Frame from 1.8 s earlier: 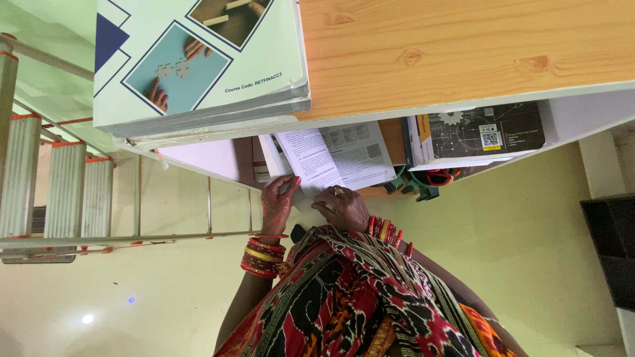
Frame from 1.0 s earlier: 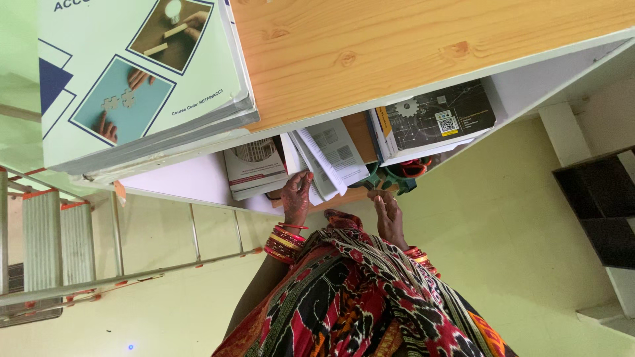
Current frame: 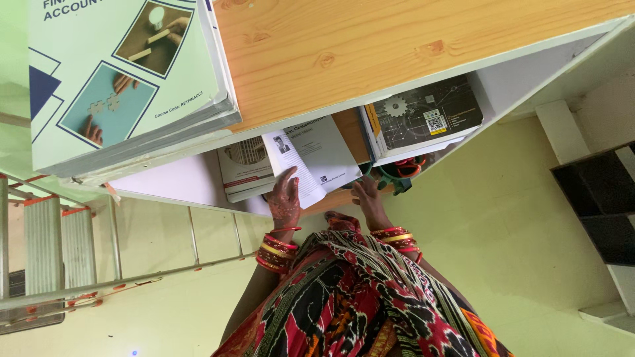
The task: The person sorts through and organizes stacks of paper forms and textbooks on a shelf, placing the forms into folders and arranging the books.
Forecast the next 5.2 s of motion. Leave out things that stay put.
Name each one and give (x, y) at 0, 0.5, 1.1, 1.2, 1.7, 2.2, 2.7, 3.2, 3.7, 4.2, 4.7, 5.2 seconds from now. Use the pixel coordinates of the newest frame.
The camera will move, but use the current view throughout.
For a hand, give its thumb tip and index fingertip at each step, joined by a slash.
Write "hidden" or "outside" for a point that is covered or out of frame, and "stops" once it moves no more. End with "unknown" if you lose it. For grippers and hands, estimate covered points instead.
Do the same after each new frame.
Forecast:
open white-paged textbook: (314, 159) (310, 158) (307, 157) (305, 158) (314, 162) (304, 169) (306, 173) (307, 172) (307, 171) (306, 170) (303, 168) (297, 173)
left hand: (296, 178)/(296, 168) (300, 181)/(292, 166) (282, 186)/(278, 178) (280, 183)/(279, 178) (308, 172)/(298, 177) (279, 180)/(276, 173) (279, 184)/(278, 177) (285, 183)/(283, 177) (285, 183)/(284, 177) (281, 184)/(280, 176) (279, 184)/(277, 176) (262, 191)/(264, 184)
right hand: (355, 183)/(359, 173) (342, 176)/(353, 160) (308, 197)/(301, 198) (308, 204)/(302, 201) (317, 210)/(317, 193) (358, 184)/(358, 177) (361, 181)/(354, 174) (362, 179)/(355, 172) (360, 180)/(354, 171) (360, 181)/(355, 173) (344, 183)/(347, 169) (326, 192)/(319, 183)

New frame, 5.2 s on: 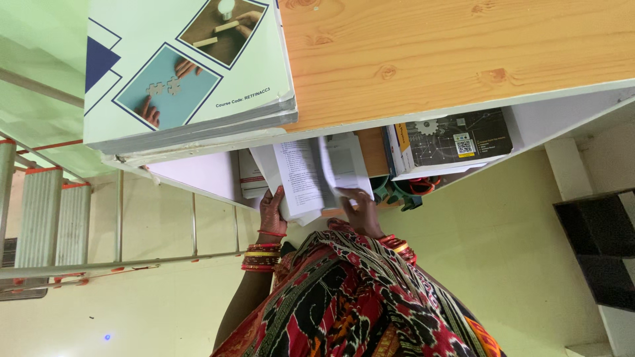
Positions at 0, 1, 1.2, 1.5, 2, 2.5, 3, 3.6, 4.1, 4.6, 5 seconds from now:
left hand: (280, 190)/(282, 183) (278, 194)/(272, 186) (280, 195)/(262, 179) (277, 191)/(284, 185) (289, 187)/(297, 182) (304, 184)/(304, 178) stops
right hand: (344, 198)/(338, 188) (293, 214)/(287, 203) (316, 198)/(314, 181) (350, 193)/(346, 187) (360, 187)/(349, 184) (364, 186)/(351, 183) (372, 184)/(369, 176) stops

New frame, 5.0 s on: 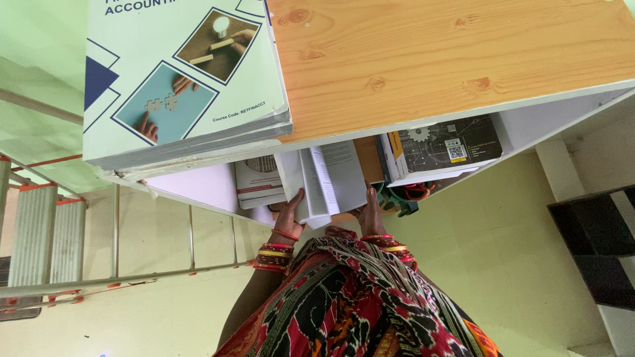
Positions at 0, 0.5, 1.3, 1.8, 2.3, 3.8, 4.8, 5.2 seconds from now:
right hand: (372, 189)/(362, 180) (372, 188)/(362, 179) (372, 189)/(361, 181) (369, 188)/(364, 181) (349, 203)/(360, 181) (375, 188)/(369, 177) (366, 191)/(361, 181) (365, 191)/(363, 180)

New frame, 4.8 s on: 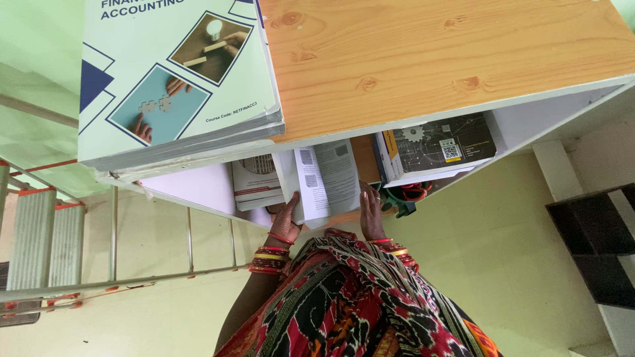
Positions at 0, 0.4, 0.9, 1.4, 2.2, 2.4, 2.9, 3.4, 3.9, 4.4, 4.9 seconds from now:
open white-paged textbook: (319, 181) (321, 180) (320, 181) (318, 182) (297, 189) (296, 187) (303, 185) (320, 181) (322, 180) (322, 181) (298, 185)
left hand: (294, 197)/(298, 190) (297, 196)/(301, 190) (296, 196)/(299, 189) (293, 196)/(297, 190) (244, 211)/(248, 204) (242, 210)/(251, 206) (263, 202)/(268, 196) (289, 196)/(294, 191) (295, 196)/(291, 186) (294, 197)/(289, 184) (248, 198)/(244, 193)
right hand: (364, 193)/(359, 183) (364, 193)/(361, 182) (365, 193)/(362, 183) (351, 198)/(353, 186) (289, 246)/(277, 208) (290, 248)/(276, 212) (320, 208)/(326, 180) (373, 194)/(380, 178) (370, 193)/(378, 179) (369, 194)/(374, 180) (336, 212)/(335, 192)

